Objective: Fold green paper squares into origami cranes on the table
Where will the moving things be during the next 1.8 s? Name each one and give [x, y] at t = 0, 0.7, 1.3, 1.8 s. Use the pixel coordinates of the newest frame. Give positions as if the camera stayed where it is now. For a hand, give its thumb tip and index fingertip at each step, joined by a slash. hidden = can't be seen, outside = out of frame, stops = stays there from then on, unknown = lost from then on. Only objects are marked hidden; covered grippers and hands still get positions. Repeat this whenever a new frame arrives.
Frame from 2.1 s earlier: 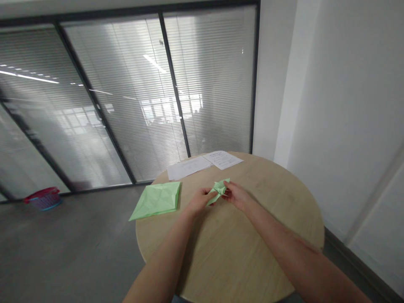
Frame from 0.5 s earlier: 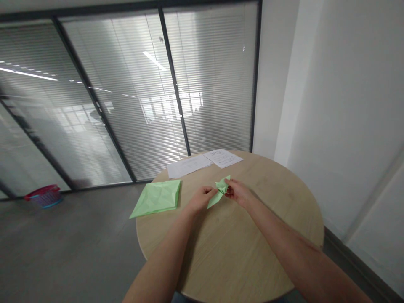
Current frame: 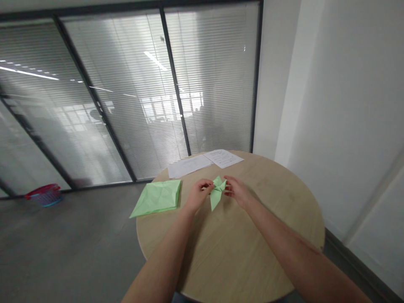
right hand: [226, 179]/[223, 179] [220, 183]/[221, 185] [218, 187]/[220, 188] [221, 181]/[219, 185]

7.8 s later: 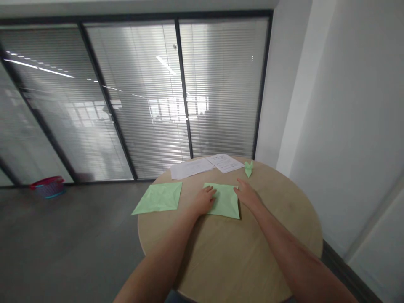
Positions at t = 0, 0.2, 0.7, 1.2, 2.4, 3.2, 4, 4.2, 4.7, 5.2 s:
green paper square: [223, 200] [221, 202] [221, 201] [220, 199] [222, 190] [222, 188] [222, 200] [223, 203] stops
left hand: [213, 197]/[216, 191] [218, 201]/[217, 194] [213, 198]/[206, 190] [201, 196]/[200, 190] [203, 187]/[200, 190] [203, 185]/[204, 185] [203, 189]/[204, 187] [205, 191]/[209, 188] [220, 203]/[217, 194] [211, 200]/[206, 194]
right hand: [235, 187]/[237, 179] [225, 193]/[226, 186] [229, 196]/[231, 188] [235, 192]/[238, 186] [239, 187]/[239, 190] [239, 186]/[238, 185] [243, 189]/[237, 185] [234, 191]/[230, 185] [228, 202]/[228, 193] [236, 199]/[238, 192]

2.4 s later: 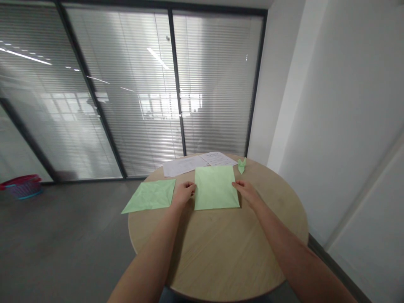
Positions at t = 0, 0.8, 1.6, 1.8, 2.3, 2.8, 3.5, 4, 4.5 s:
green paper square: [216, 188] [216, 185] [216, 197] [217, 200] [218, 201] [218, 200] [214, 207] [211, 207] [209, 212]
left hand: [197, 185]/[194, 187] [197, 183]/[198, 182] [197, 187]/[197, 185] [199, 189]/[203, 186] [214, 201]/[210, 192] [205, 198]/[199, 192] [209, 197]/[211, 199] [209, 196]/[209, 199] [211, 195]/[212, 197]
right hand: [232, 184]/[232, 187] [233, 184]/[231, 182] [236, 186]/[231, 183] [228, 188]/[224, 182] [221, 199]/[221, 190] [230, 196]/[231, 189] [226, 189]/[227, 189] [224, 197]/[221, 190] [231, 200]/[221, 200]

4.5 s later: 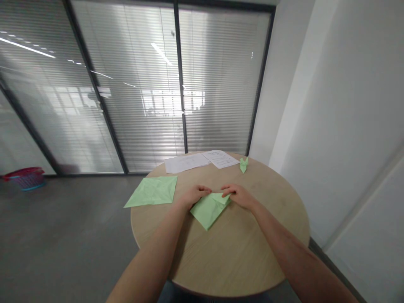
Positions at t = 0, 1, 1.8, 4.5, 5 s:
right hand: [232, 197]/[222, 197] [221, 188]/[220, 189] [227, 185]/[230, 185] unknown

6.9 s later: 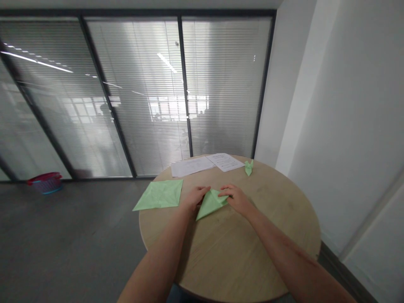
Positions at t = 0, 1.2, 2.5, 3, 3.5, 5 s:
green paper square: [211, 203] [208, 194] [212, 193] [213, 201] [210, 196] [208, 196]
left hand: [212, 188]/[209, 195] [204, 182]/[205, 184] [207, 186]/[207, 185] [206, 191]/[209, 191] [208, 185]/[208, 190] [205, 184]/[206, 188]
right hand: [230, 200]/[218, 196] [226, 190]/[223, 184] [227, 188]/[231, 188] [228, 186]/[226, 189] stops

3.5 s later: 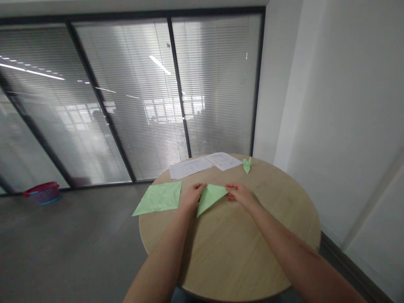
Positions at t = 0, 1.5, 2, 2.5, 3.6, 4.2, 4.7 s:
green paper square: [210, 196] [208, 196] [217, 209] [220, 206] [230, 193] [225, 190] [218, 181]
left hand: [207, 185]/[208, 190] [204, 184]/[205, 188] [216, 195]/[215, 197] [216, 194]/[215, 198] [212, 192]/[214, 187] stops
right hand: [225, 189]/[224, 188] [225, 187]/[223, 189] [219, 201]/[219, 203] [220, 194]/[219, 197] [233, 184]/[230, 185] [230, 184]/[227, 182] [222, 188]/[221, 177]

